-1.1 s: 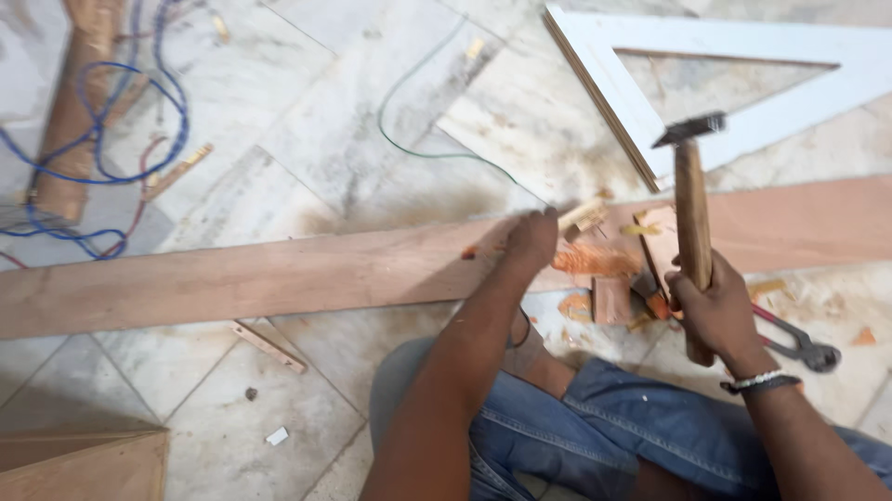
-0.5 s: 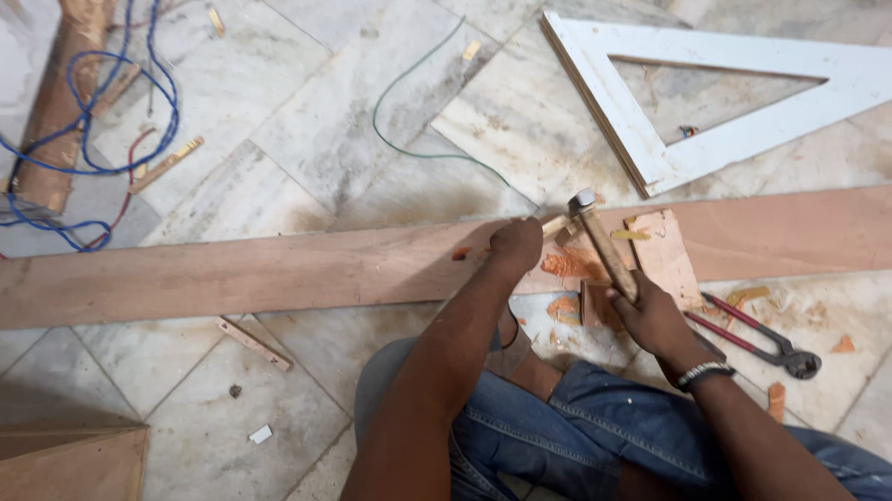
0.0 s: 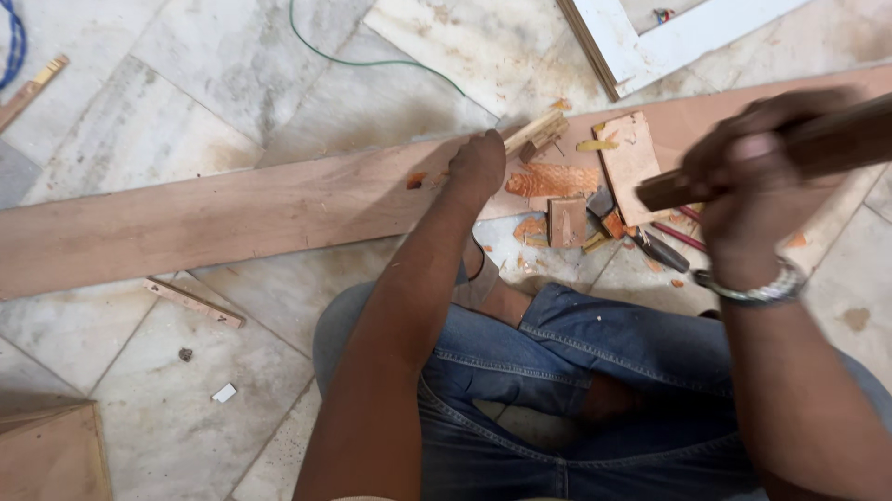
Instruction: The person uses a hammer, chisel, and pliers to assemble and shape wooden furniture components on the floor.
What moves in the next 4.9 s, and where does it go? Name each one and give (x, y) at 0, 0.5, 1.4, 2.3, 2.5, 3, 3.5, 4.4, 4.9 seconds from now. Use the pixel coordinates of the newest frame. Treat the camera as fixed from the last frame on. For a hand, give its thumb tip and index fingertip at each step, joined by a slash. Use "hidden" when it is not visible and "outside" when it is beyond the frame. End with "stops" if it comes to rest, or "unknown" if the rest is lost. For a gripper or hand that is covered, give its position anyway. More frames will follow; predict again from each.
wooden-handled hammer: (794, 150) (799, 122) (584, 188) (579, 184) (594, 166) (623, 158) (635, 176) (599, 182) (574, 179)
small plywood piece with attached block: (530, 136) (535, 141) (521, 158) (514, 149) (523, 153) (513, 147) (520, 157) (520, 129) (513, 122)
left hand: (494, 157)/(491, 147) (494, 162)/(491, 148) (494, 165)/(493, 152) (494, 160)/(493, 150) (505, 174)/(497, 156) (466, 169)/(457, 159) (546, 117)/(523, 108) (516, 77)/(529, 86) (497, 77)/(519, 68)
right hand: (696, 146)/(688, 157) (717, 151)/(710, 150) (593, 222)/(602, 217) (599, 224)/(601, 214) (604, 215)/(604, 204) (608, 184)/(607, 191) (618, 205)/(617, 184) (588, 222)/(597, 209) (586, 218)/(590, 216)

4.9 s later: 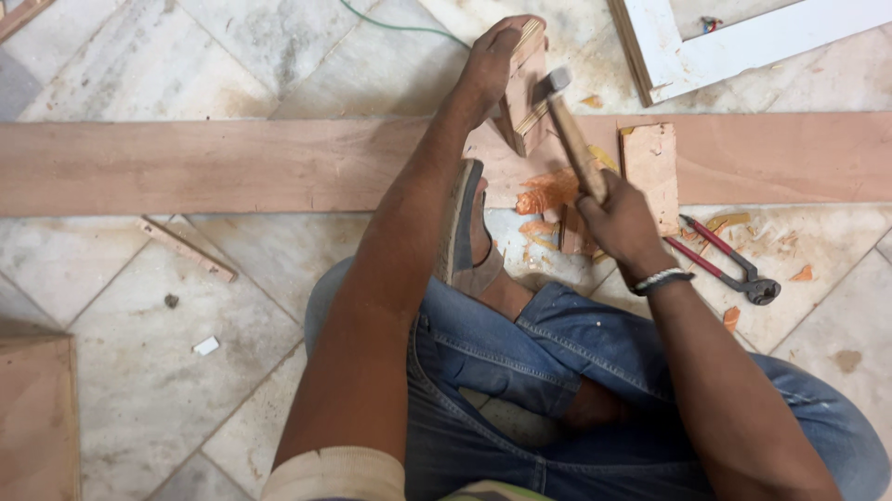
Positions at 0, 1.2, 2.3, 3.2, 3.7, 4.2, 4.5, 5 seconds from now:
wooden-handled hammer: (580, 153) (582, 196) (654, 165) (566, 51) outside outside (478, 13) (472, 63)
small plywood piece with attached block: (525, 86) (502, 88) (501, 103) (399, 102) stops
left hand: (516, 34)/(541, 27) (452, 7)/(507, 20) (483, 79)/(442, 71) (282, 220)/(279, 212) (303, 377)/(258, 366) (275, 340)/(238, 332) (228, 295)/(191, 278) (407, 46)/(359, 27)
right hand: (585, 195)/(590, 193) (590, 213)/(613, 223) (651, 207)/(657, 199) (581, 103)/(600, 74) outside outside (471, 33)/(485, 11) outside

